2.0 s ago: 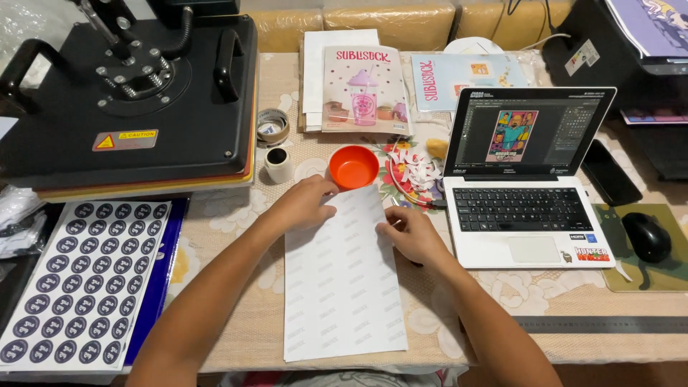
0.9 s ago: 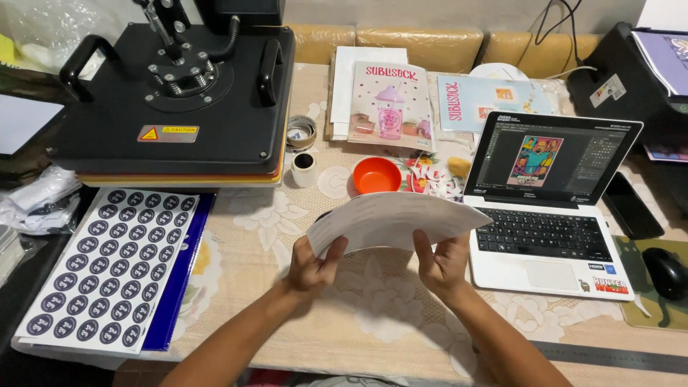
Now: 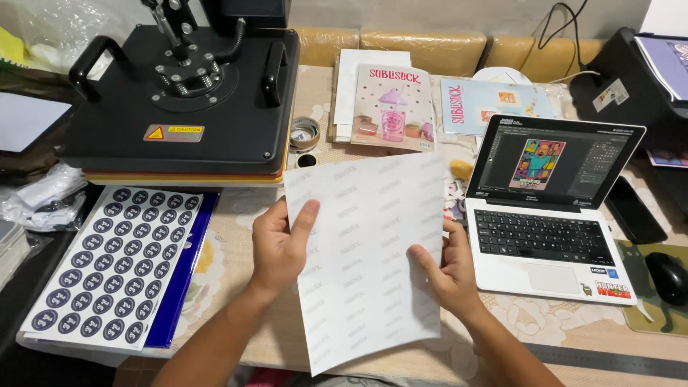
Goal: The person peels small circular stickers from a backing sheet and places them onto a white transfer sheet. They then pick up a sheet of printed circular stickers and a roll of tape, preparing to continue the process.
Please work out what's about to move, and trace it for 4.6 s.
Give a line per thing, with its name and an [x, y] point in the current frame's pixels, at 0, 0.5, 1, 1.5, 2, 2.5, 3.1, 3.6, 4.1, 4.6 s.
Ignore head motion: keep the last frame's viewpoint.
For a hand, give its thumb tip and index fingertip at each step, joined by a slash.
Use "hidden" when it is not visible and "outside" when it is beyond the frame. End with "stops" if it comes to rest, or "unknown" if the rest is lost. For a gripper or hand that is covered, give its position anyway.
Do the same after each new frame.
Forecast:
stack of white sticker sheets: [368, 258] [360, 292] [362, 289] [359, 255] [388, 236] [386, 234] [388, 225] [372, 278] [366, 292] [361, 276]
left hand: [309, 205]/[312, 225] [333, 230]/[312, 244] [328, 235]/[308, 237] [338, 200]/[327, 191] [442, 245]/[401, 175] [359, 248]/[352, 220] [350, 241]/[346, 233] [337, 260]/[334, 241] [336, 278]/[310, 252] [322, 234]/[320, 236]
right hand: [416, 244]/[427, 223] [402, 296]/[414, 257] [405, 290]/[414, 259] [397, 289]/[403, 240] [392, 281]/[392, 278] [437, 252]/[440, 224] [410, 246]/[430, 232] [406, 280]/[414, 247] [395, 304]/[410, 260] [398, 294]/[417, 245]

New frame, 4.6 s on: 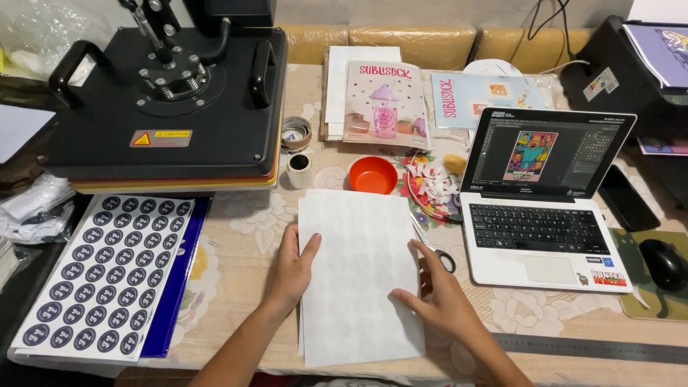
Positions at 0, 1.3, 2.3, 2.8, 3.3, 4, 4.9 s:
stack of white sticker sheets: [358, 275] [382, 250] [356, 257] [358, 288] stops
left hand: [316, 235]/[315, 236] [327, 243]/[326, 226] [314, 234]/[301, 215] [330, 266]/[306, 244] [328, 268]/[306, 238] [327, 270]/[306, 248] [315, 176]/[312, 170]
right hand: [395, 291]/[412, 241] [434, 252]/[453, 246] [405, 276]/[418, 254] [389, 311]/[412, 258] [391, 305]/[398, 272] [404, 285]/[397, 279] [392, 253]/[384, 242]

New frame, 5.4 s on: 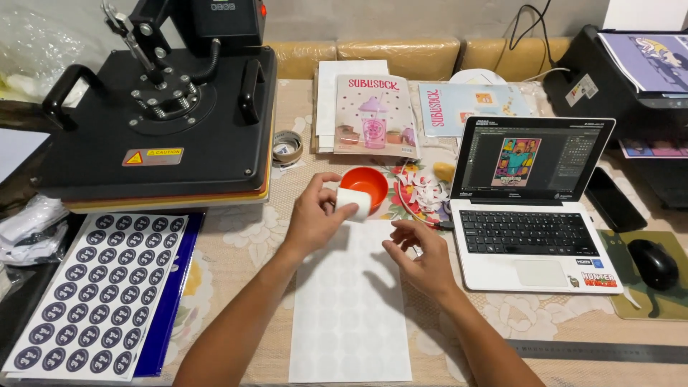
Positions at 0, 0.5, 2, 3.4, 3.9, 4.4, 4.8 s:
white tape roll: [353, 204] [386, 210] [388, 179] [351, 208] [348, 215] [359, 221] [347, 216]
left hand: [353, 212]/[338, 182] [373, 229]/[377, 200] [380, 216]/[379, 162] [359, 228]/[362, 211] [363, 235]/[364, 215] [381, 232]/[396, 211] [370, 221]/[392, 199]
right hand: [386, 244]/[392, 224] [406, 223]/[414, 211] [408, 218]/[421, 159] [408, 196]/[412, 163] [391, 217]/[393, 206] [407, 224]/[415, 211] [433, 273]/[437, 260]

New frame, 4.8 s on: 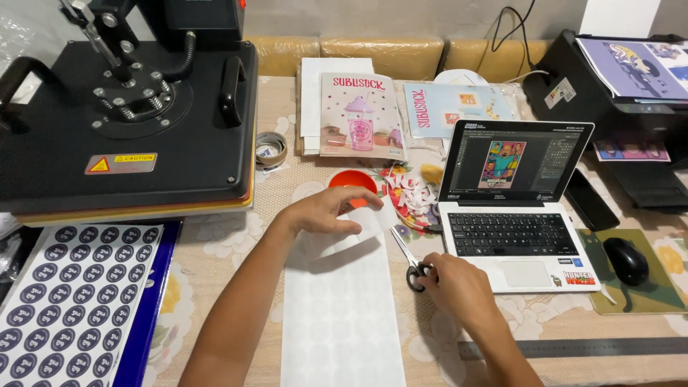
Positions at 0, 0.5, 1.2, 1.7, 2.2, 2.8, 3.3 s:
black-handled scissors: [412, 261] [414, 266] [429, 269] [399, 254] [391, 241] stops
left hand: [360, 229]/[382, 205] [355, 218]/[374, 191] [355, 214]/[371, 182] [358, 220]/[377, 181] [359, 226]/[379, 188] stops
right hand: [423, 279]/[426, 265] [425, 285]/[430, 265] [438, 290]/[442, 267] [404, 280]/[394, 258] [395, 265]/[384, 248] stops

